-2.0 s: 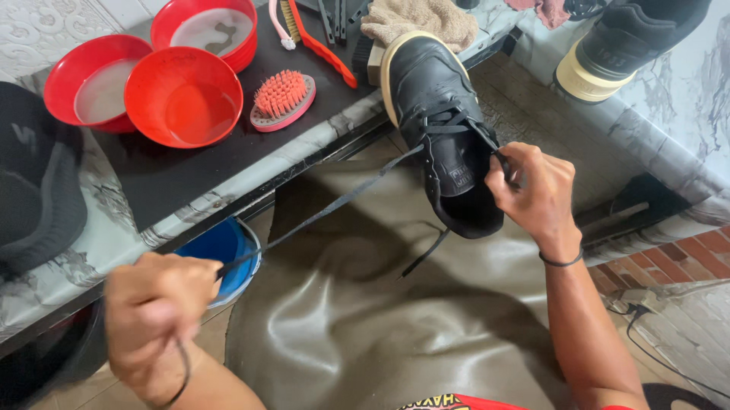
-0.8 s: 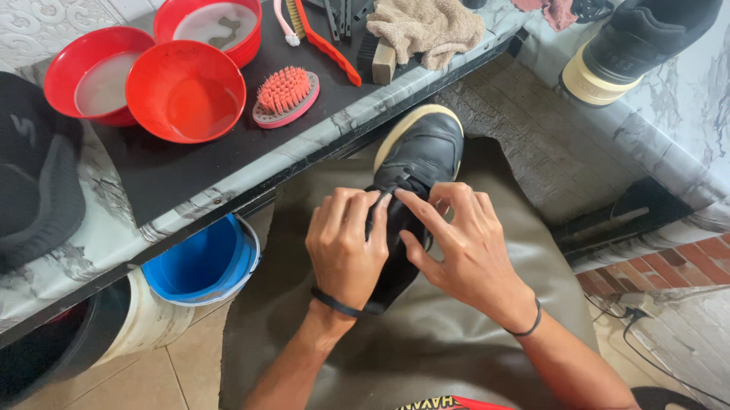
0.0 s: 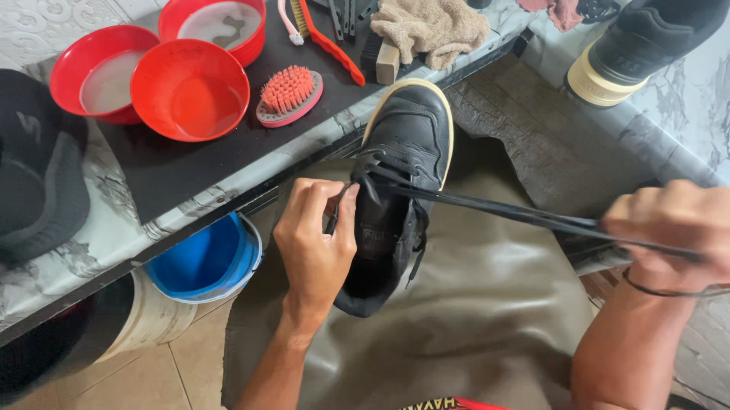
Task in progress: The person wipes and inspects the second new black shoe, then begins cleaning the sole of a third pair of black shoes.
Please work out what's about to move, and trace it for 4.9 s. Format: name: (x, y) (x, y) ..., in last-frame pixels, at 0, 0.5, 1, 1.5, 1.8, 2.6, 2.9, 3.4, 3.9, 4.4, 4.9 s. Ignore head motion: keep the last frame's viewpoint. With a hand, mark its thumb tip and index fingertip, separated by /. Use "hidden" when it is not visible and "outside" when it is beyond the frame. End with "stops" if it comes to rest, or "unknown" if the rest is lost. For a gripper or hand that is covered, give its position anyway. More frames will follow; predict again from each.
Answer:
black sneaker with cream sole: (394, 196) (369, 190) (383, 174) (413, 181) (454, 141) (453, 131) (410, 164) (415, 209) (416, 209) (406, 197) (377, 198)
black shoelace: (490, 206) (456, 218) (398, 166) (394, 179) (387, 182) (411, 122) (420, 149) (406, 186) (414, 197) (495, 186) (497, 201)
left hand: (354, 195)/(348, 203) (332, 190)/(332, 197) (363, 203)/(359, 207) (208, 217)/(259, 241) (215, 262)/(240, 277) (300, 232)/(292, 208) (383, 196)/(362, 169) (386, 210)/(388, 198) (388, 212)/(393, 197) (357, 195)/(359, 182) (327, 193)/(329, 178)
right hand: (628, 254)/(641, 253) (674, 226)/(681, 229) (426, 227)/(439, 227) (485, 192)/(486, 189) (527, 176)/(531, 172) (507, 171)/(517, 178) (447, 214)/(455, 226) (411, 231)/(418, 197) (411, 226)/(419, 200) (674, 167)/(673, 207) (724, 230)/outside

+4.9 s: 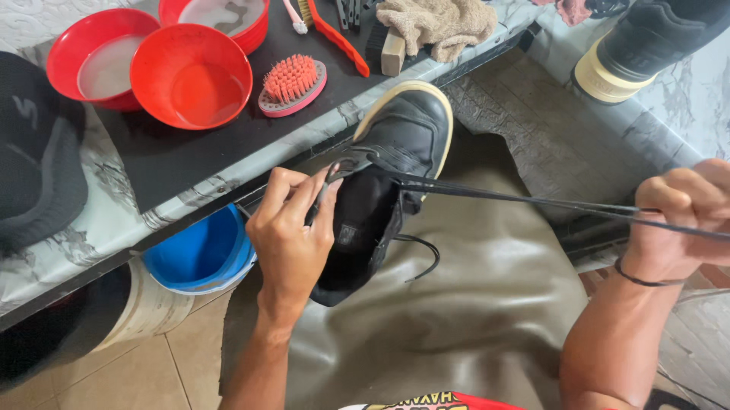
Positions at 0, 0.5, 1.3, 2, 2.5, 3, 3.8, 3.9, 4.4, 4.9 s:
black sneaker with cream sole: (382, 191) (379, 190) (420, 201) (406, 185) (414, 171) (424, 195) (480, 153) (477, 153) (449, 175) (420, 193)
black shoelace: (502, 197) (476, 207) (420, 184) (420, 174) (432, 168) (428, 184) (403, 177) (391, 169) (373, 195) (424, 185)
left hand: (331, 185)/(334, 170) (334, 188)/(337, 169) (377, 205)/(404, 191) (377, 210)/(375, 187) (389, 216)/(409, 179) (433, 222)/(411, 222) (230, 263)/(211, 275) (253, 212)/(244, 248) (250, 183)/(236, 193) (421, 217)/(417, 214)
right hand: outside (632, 218)/(630, 237) (424, 233)/(452, 248) (445, 226)/(445, 207) (459, 202)/(458, 185) (468, 196)/(469, 189) (536, 150)/(527, 142) (531, 152)/(522, 145) (505, 174)/(499, 168) (482, 201)/(458, 183)

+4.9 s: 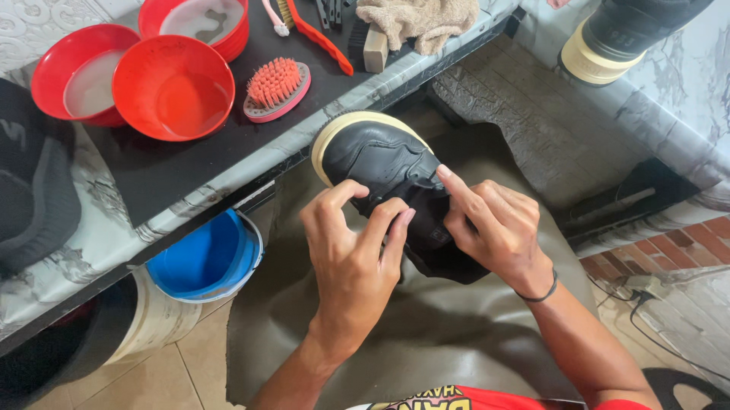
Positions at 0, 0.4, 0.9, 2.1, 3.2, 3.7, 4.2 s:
black sneaker with cream sole: (405, 191) (408, 191) (410, 191) (430, 172) (445, 176) (370, 205) (346, 222)
black shoelace: (408, 182) (412, 180) (410, 176) (427, 172) (457, 171) (507, 182) (414, 249)
left hand: (407, 215)/(402, 212) (400, 219)/(404, 215) (396, 209)/(397, 206) (381, 202)/(394, 213) (391, 202)/(412, 201) (313, 226)/(333, 192) (287, 245)/(314, 209)
right hand: (469, 194)/(442, 179) (471, 197)/(440, 180) (462, 194)/(459, 163) (435, 202)/(447, 170) (479, 179)/(475, 177) (669, 136)/(665, 140) (528, 197)/(527, 164)

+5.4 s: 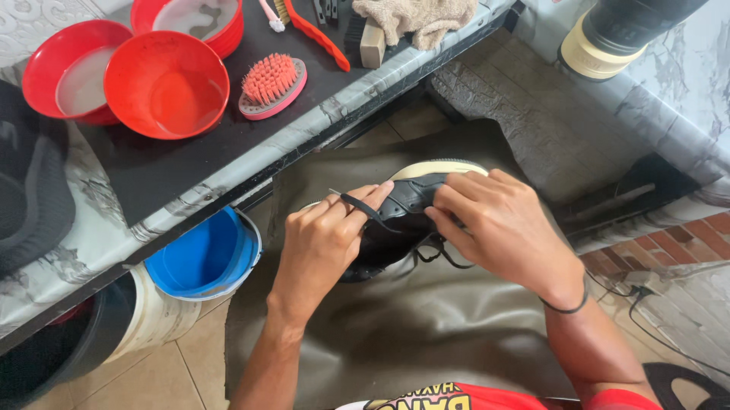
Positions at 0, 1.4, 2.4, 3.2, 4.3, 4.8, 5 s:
black sneaker with cream sole: (399, 216) (385, 184) (387, 168) (373, 188) (331, 282) stops
black shoelace: (416, 239) (444, 236) (442, 235) (558, 321) (402, 167) (456, 224) (463, 241)
left hand: (338, 226)/(389, 188) (338, 205)/(357, 162) (339, 189)/(349, 151) (342, 197)/(348, 166) (288, 160)/(333, 148) (470, 234)/(479, 204) (464, 234)/(455, 277)
right hand: (431, 214)/(454, 219) (483, 221)/(502, 237) (416, 202)/(445, 187) (705, 304)/(651, 318) (500, 168)/(493, 181) (458, 254)/(450, 252) (473, 254)/(478, 229)

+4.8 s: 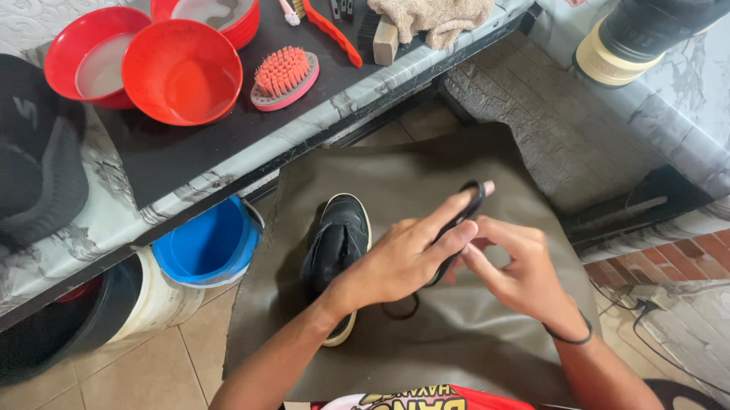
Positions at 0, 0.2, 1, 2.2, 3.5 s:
black sneaker with cream sole: (336, 260) (336, 260) (336, 260) (339, 262) (433, 191)
black shoelace: (459, 222) (464, 239) (400, 227) outside outside
left hand: (471, 232)/(482, 204) (466, 232)/(455, 274) (403, 215)/(382, 245) (367, 310)/(338, 323) (349, 225)/(355, 187)
right hand: (460, 253)/(452, 251) (475, 253)/(481, 229) (452, 208)/(435, 214) unknown

